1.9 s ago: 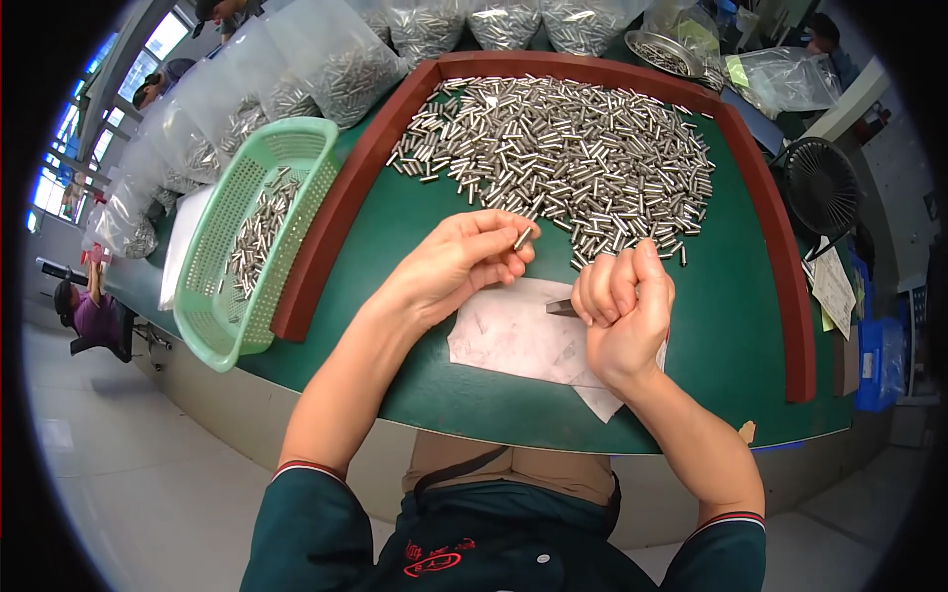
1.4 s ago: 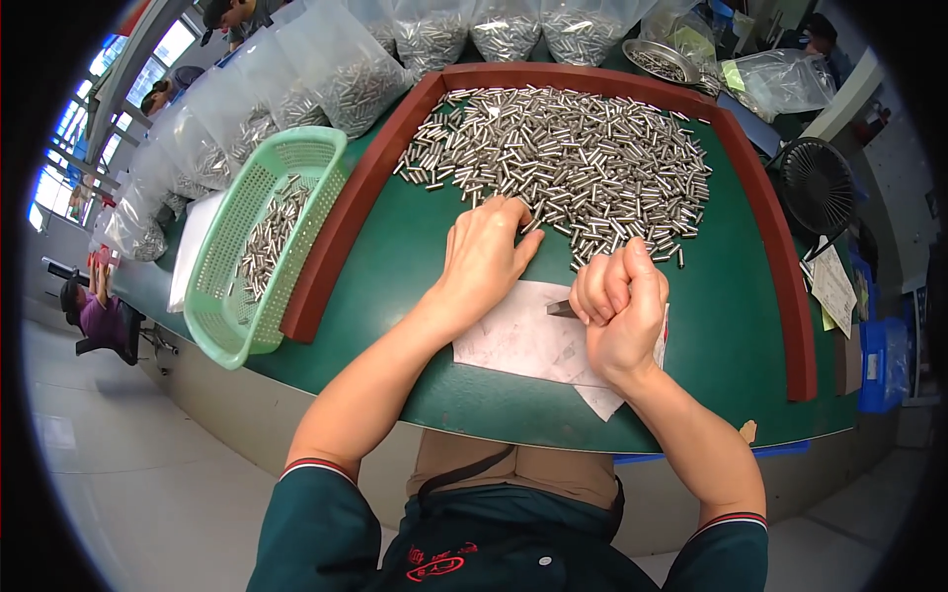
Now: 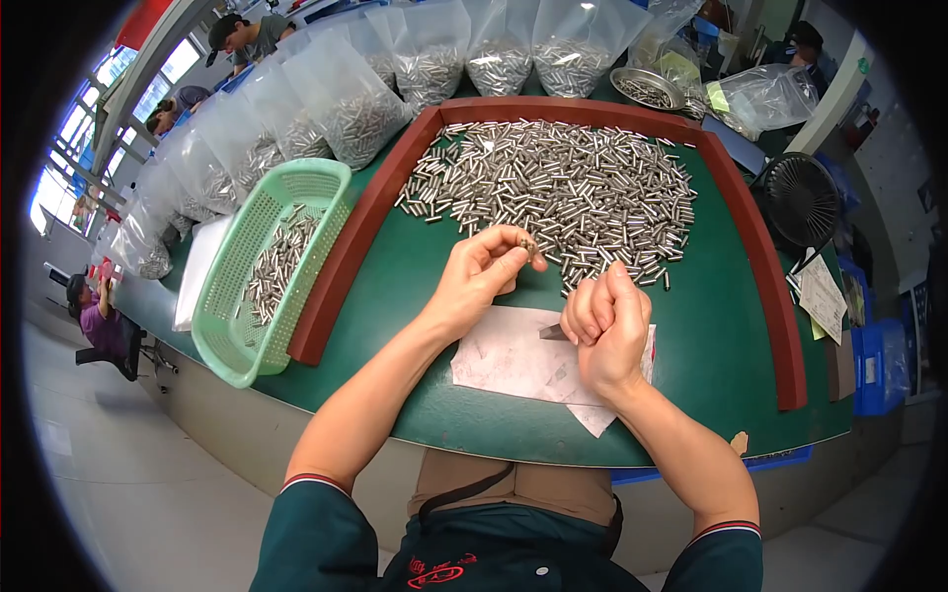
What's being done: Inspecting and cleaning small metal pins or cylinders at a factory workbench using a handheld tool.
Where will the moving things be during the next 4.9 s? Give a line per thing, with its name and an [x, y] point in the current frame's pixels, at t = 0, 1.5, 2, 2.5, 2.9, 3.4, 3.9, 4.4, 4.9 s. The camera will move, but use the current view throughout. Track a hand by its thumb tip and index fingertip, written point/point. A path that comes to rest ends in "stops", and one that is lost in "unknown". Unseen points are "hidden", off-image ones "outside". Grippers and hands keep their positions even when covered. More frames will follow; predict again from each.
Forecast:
small metal pin: hidden [513, 253] [501, 247] [514, 254] [530, 330] stops
left hand: [522, 253]/[529, 253] [509, 263]/[496, 257] [491, 238]/[497, 242] [504, 250]/[512, 254] [523, 331]/[512, 326] stops

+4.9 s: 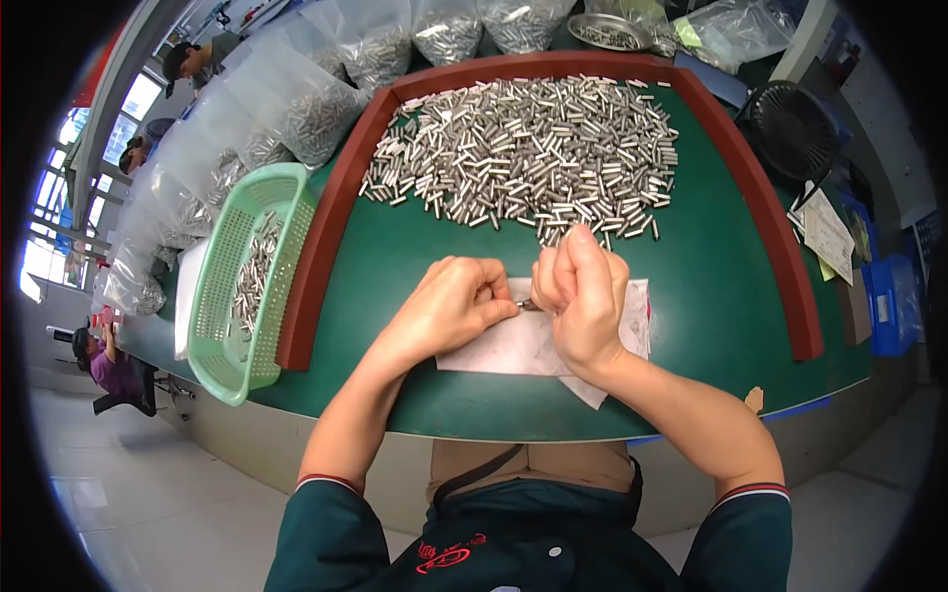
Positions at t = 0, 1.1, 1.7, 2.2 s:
left hand: [510, 307]/[494, 308] [474, 212]/[470, 226] [497, 224]/[477, 224] [476, 226]/[467, 220]

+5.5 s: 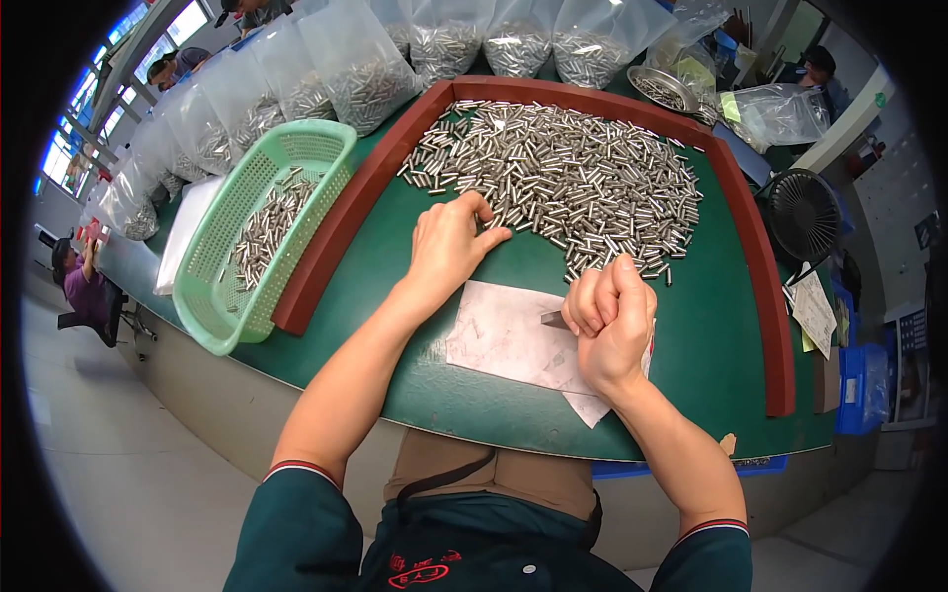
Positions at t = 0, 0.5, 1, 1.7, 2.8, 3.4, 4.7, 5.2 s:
metal scraper tool: hidden [554, 319] [555, 320] [572, 312] [560, 312] [582, 296] hidden [557, 319]
small metal pin: [490, 223] [493, 216] [508, 220] [531, 315] [535, 317] [532, 314] [518, 242] hidden
left hand: [498, 232]/[477, 225] [483, 207]/[488, 220] [492, 213]/[499, 219] [524, 320]/[515, 308] [523, 322]/[511, 315] [521, 317]/[509, 311] [509, 233]/[527, 245] [282, 163]/[266, 157]

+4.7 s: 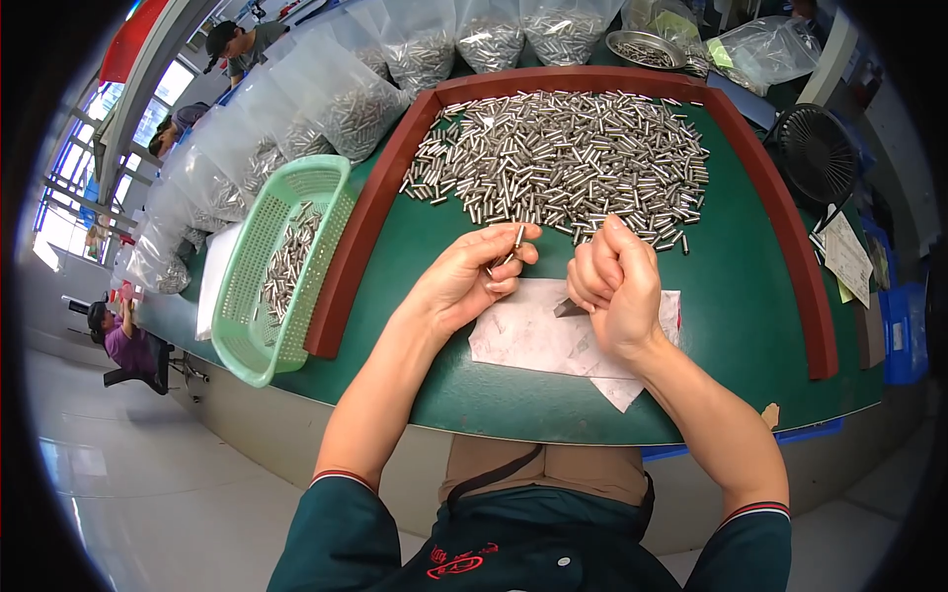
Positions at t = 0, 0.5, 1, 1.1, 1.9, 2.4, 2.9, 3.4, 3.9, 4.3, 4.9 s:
metal scraper tool: hidden [566, 307] [566, 307] [566, 307] [565, 305] [567, 304] [569, 304] [568, 305] [612, 259] stops
small metal pin: hidden hidden [497, 224] [497, 224] [500, 234] [500, 233] [513, 221] [520, 225] [551, 238] [548, 242] [551, 246]
left hand: [509, 228]/[530, 236] [284, 204]/[270, 201] [494, 229]/[490, 221] [495, 231]/[490, 221] [494, 245]/[490, 230] [490, 240]/[490, 234] [503, 223]/[505, 224] [505, 223]/[522, 226] [539, 242]/[554, 239] [535, 236]/[567, 247] [535, 238]/[565, 253]

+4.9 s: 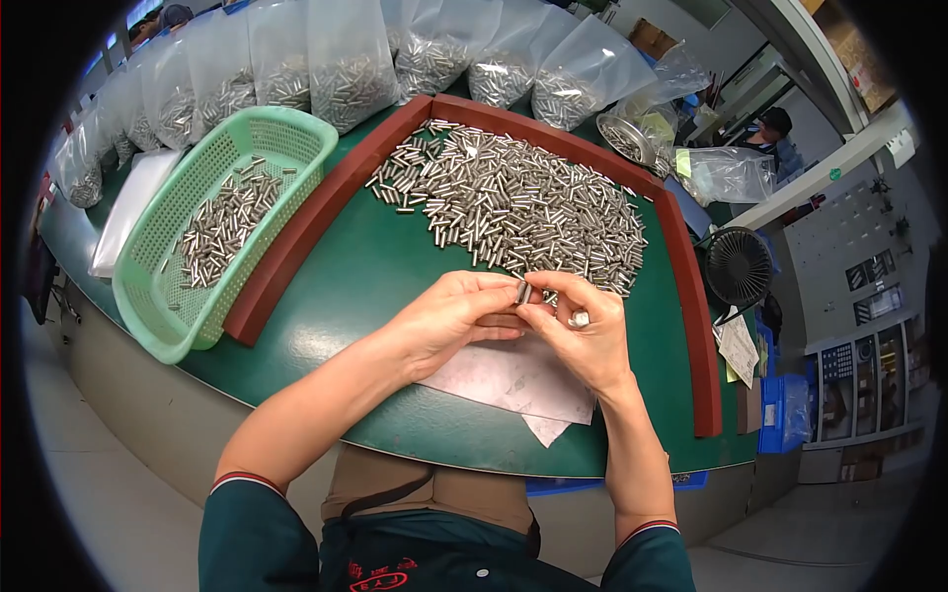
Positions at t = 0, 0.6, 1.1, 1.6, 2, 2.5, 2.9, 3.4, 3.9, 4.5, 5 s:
metal scraper tool: [578, 318] [575, 321] [572, 319] [575, 320] [578, 317] [579, 316] [529, 346] [557, 326] [590, 298] stops
small metal pin: hidden hidden hidden hidden hidden [476, 312] [483, 320] [518, 304] [536, 305] stops
left hand: [515, 283]/[533, 303] [512, 283]/[530, 299] [512, 291]/[515, 294] [515, 293]/[519, 292] [509, 289]/[517, 297] [476, 240]/[514, 269] [455, 223]/[529, 271] [512, 275]/[534, 293] [521, 304]/[525, 320] stops
right hand: [526, 312]/[529, 278] [526, 310]/[530, 278] [529, 307]/[523, 279] [525, 308]/[533, 292] [531, 303]/[531, 286] [534, 301]/[530, 287] [505, 329]/[500, 319] [520, 314]/[527, 306] [541, 298]/[532, 292] stops

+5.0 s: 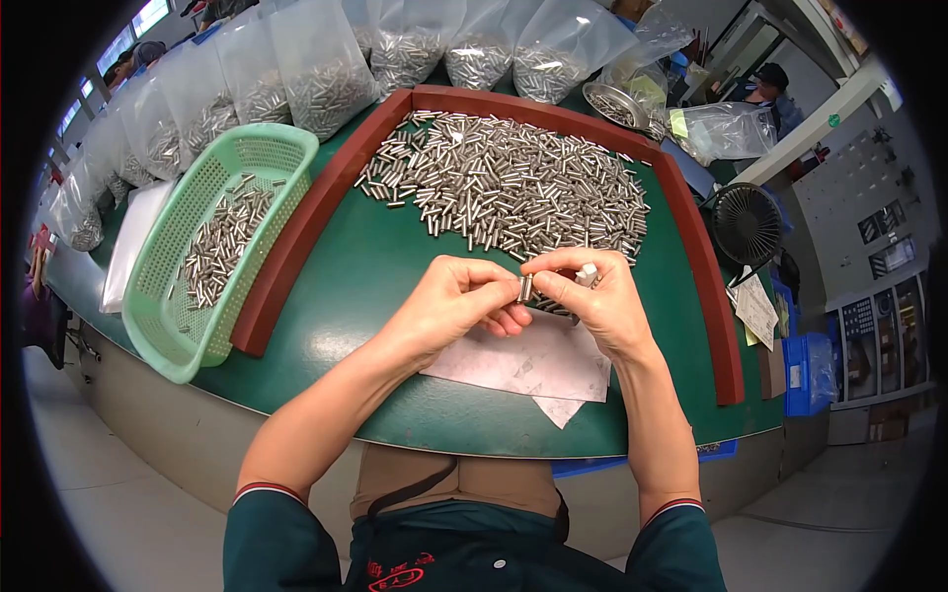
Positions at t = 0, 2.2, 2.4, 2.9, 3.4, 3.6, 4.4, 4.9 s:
small metal pin: [523, 289] [530, 275] [530, 275] [529, 275] [531, 271] [533, 269] [531, 274] [527, 277]
left hand: [515, 282]/[521, 298] [519, 296]/[521, 287] [518, 296]/[520, 287] [518, 293]/[520, 287] [516, 283]/[524, 284] [503, 270]/[516, 271] [517, 293]/[522, 279] [518, 296]/[521, 280]
right hand: [533, 279]/[524, 272] [541, 271]/[533, 256] [541, 271]/[533, 258] [540, 272]/[532, 260] [544, 267]/[536, 258] [544, 267]/[538, 257] [544, 273]/[536, 260] [537, 280]/[535, 265]

